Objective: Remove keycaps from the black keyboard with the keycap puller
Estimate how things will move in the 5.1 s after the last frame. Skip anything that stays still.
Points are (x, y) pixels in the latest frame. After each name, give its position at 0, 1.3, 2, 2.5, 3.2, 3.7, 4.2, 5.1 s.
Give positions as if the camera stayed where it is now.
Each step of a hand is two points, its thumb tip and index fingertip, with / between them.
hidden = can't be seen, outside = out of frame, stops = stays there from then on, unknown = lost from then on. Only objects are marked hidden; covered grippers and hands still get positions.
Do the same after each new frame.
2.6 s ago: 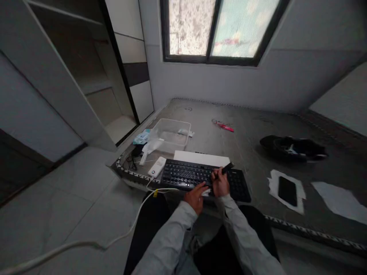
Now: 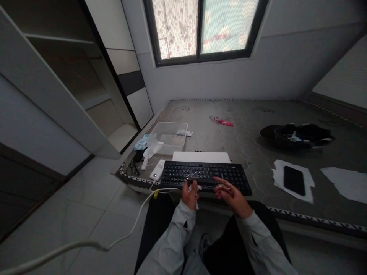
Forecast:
black keycap puller tool: (204, 183) (213, 187) (213, 174) (209, 171) (207, 173) (208, 171) stops
small white wipe: (197, 199) (203, 194) (198, 188) stops
left hand: (195, 181)/(195, 182) (212, 188)/(212, 187) (200, 183)/(202, 180) (206, 185)/(204, 178) stops
right hand: (221, 192)/(216, 179) (225, 183)/(212, 180) (218, 164)/(218, 171) (211, 164)/(214, 170) (207, 167)/(208, 173) (206, 164)/(208, 170) unknown

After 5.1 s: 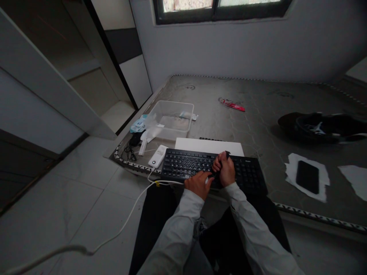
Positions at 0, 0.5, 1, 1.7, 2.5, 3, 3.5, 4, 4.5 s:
black keycap puller tool: (221, 163) (215, 162) (226, 167) (243, 174) (248, 176) stops
small white wipe: (206, 181) (206, 181) (206, 181) (212, 175) hidden hidden (211, 175) (210, 178) hidden
right hand: (225, 153)/(220, 161) (214, 153)/(214, 162) unknown

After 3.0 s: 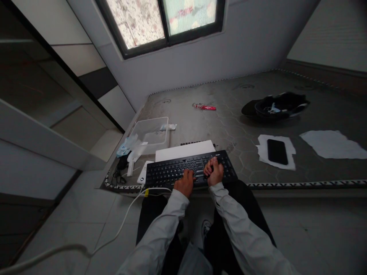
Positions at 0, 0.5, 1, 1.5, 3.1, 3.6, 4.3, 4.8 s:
black keycap puller tool: (211, 168) (212, 169) (212, 170) (211, 169) (209, 150) stops
small white wipe: hidden (188, 177) (188, 179) hidden hidden hidden (186, 178) (181, 180)
right hand: (215, 157)/(212, 166) (215, 159)/(212, 166) (214, 159)/(212, 167) (214, 159)/(211, 166) (207, 148)/(207, 144) (208, 148)/(207, 144) (207, 149)/(209, 145) (207, 149)/(209, 145)

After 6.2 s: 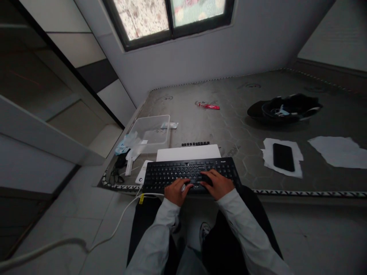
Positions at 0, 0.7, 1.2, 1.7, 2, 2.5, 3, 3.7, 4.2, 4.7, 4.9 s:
black keycap puller tool: (207, 179) (209, 180) (209, 179) (209, 179) (220, 172) (221, 166) (208, 167) (200, 176) (201, 174) (203, 176) (214, 172)
right hand: (203, 182)/(201, 173) (202, 181)/(202, 174) (202, 181)/(203, 174) (202, 181)/(203, 174) (211, 169)/(212, 173) (224, 162)/(219, 165) (211, 159)/(210, 168) (192, 174)/(195, 182) (194, 173)/(197, 180) (195, 175)/(197, 183) (210, 170)/(212, 177)

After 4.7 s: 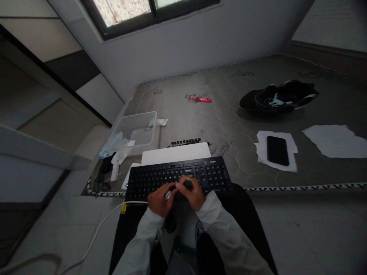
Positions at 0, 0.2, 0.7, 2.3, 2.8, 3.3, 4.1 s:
black keycap puller tool: (187, 185) (199, 179) (190, 185) (176, 177) (178, 173) stops
right hand: (178, 185)/(181, 192) (194, 177)/(197, 185) (186, 185)/(191, 191) (167, 173)/(174, 176) (171, 168)/(178, 172) (168, 171)/(173, 175) (173, 166)/(180, 171)

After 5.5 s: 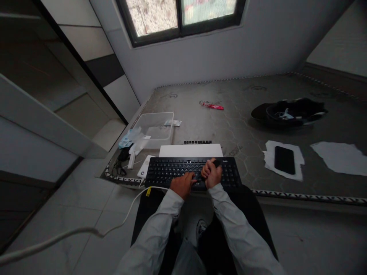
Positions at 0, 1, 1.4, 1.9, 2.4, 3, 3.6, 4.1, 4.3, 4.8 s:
small white wipe: hidden hidden hidden hidden hidden (190, 178) (196, 173) stops

